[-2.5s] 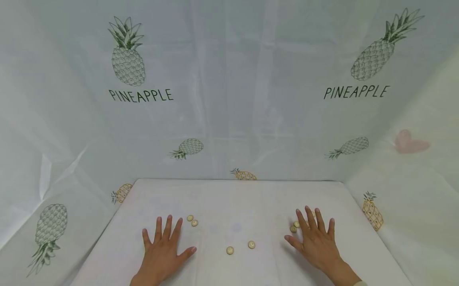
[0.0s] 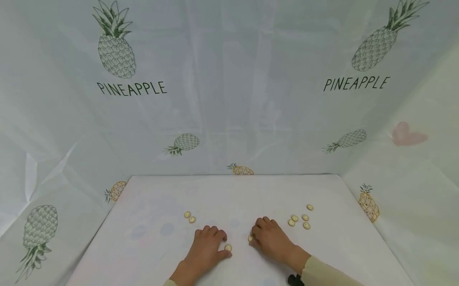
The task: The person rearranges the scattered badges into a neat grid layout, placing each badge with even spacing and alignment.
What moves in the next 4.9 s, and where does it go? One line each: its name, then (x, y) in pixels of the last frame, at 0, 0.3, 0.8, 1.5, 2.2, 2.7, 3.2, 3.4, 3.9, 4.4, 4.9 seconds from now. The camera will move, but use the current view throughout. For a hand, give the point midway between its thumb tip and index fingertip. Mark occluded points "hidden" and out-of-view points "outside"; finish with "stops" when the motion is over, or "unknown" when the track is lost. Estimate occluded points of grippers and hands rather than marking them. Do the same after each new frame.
round cream badge: (251, 239) (251, 239) (251, 239) (253, 235) (259, 203) stops
right hand: (253, 244) (252, 244) (254, 244) (258, 238) (263, 205) (262, 204) (261, 205) (262, 205) (261, 205) (273, 196) (303, 201)

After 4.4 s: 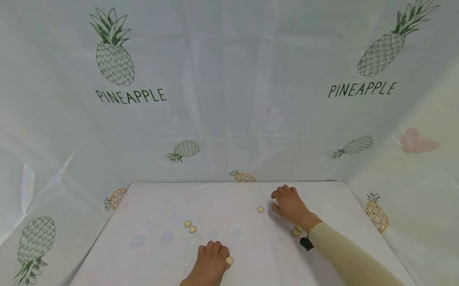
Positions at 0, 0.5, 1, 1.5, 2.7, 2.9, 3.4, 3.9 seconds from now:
round cream badge: (296, 232) (296, 232) (296, 232) (293, 233) (291, 233) (291, 233) (290, 234) (283, 227)
right hand: (276, 204) (308, 209) (302, 235) (297, 239) (295, 237) (295, 238) (295, 238) (287, 229)

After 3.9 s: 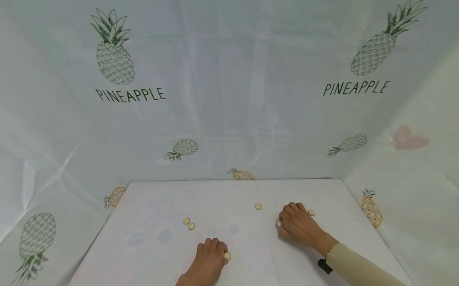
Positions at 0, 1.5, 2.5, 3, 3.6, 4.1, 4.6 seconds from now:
round cream badge: (280, 223) (245, 206) stops
right hand: (284, 225) (249, 208) (248, 208) (249, 207) (275, 209) (305, 216) (302, 228)

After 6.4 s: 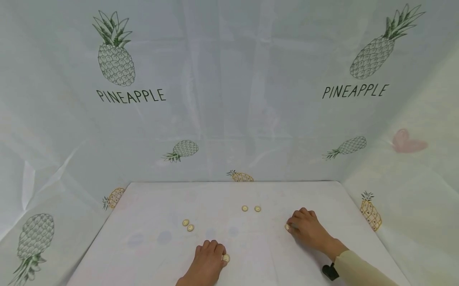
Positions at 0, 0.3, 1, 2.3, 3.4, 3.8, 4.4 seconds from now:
round cream badge: (288, 226) (287, 226) (287, 226) (258, 211) (228, 208) stops
right hand: (291, 231) (291, 232) (290, 232) (262, 213) (230, 211) stops

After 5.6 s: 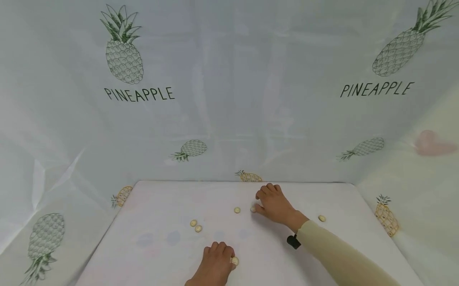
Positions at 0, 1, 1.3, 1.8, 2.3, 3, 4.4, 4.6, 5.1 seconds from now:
round cream badge: (319, 238) (319, 238) (319, 238) (319, 239) (317, 239) (317, 238) (314, 239) (314, 239) (310, 234)
right hand: (260, 205) (331, 235) (327, 243) (323, 243) (323, 242) (322, 244) (320, 245) (319, 245) (317, 238)

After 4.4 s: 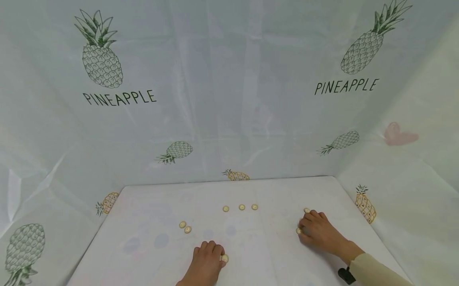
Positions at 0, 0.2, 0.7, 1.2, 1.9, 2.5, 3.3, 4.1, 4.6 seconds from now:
round cream badge: (298, 230) (298, 231) (294, 226) (280, 219) (257, 218) stops
right hand: (304, 236) (303, 236) (301, 229) (286, 222) (262, 221) (261, 222) (260, 220) (260, 219) (286, 215)

